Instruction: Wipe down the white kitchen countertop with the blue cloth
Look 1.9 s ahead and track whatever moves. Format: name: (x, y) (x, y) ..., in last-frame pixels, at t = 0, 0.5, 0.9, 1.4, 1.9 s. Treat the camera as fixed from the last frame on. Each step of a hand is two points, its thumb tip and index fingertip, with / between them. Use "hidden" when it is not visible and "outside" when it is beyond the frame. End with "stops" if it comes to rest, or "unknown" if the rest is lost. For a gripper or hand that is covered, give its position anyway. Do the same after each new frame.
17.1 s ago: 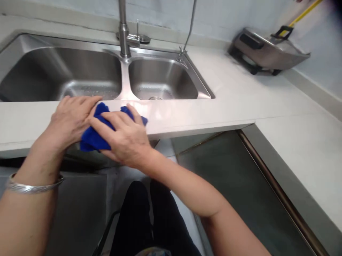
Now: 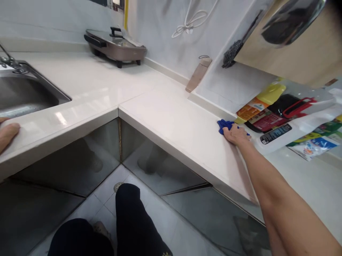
blue cloth: (228, 127) (199, 111) (166, 99) (123, 102) (172, 128)
right hand: (224, 128)/(232, 128) (194, 111)/(202, 111) (161, 98)/(166, 96) (121, 105)/(121, 98) (173, 132)/(169, 123)

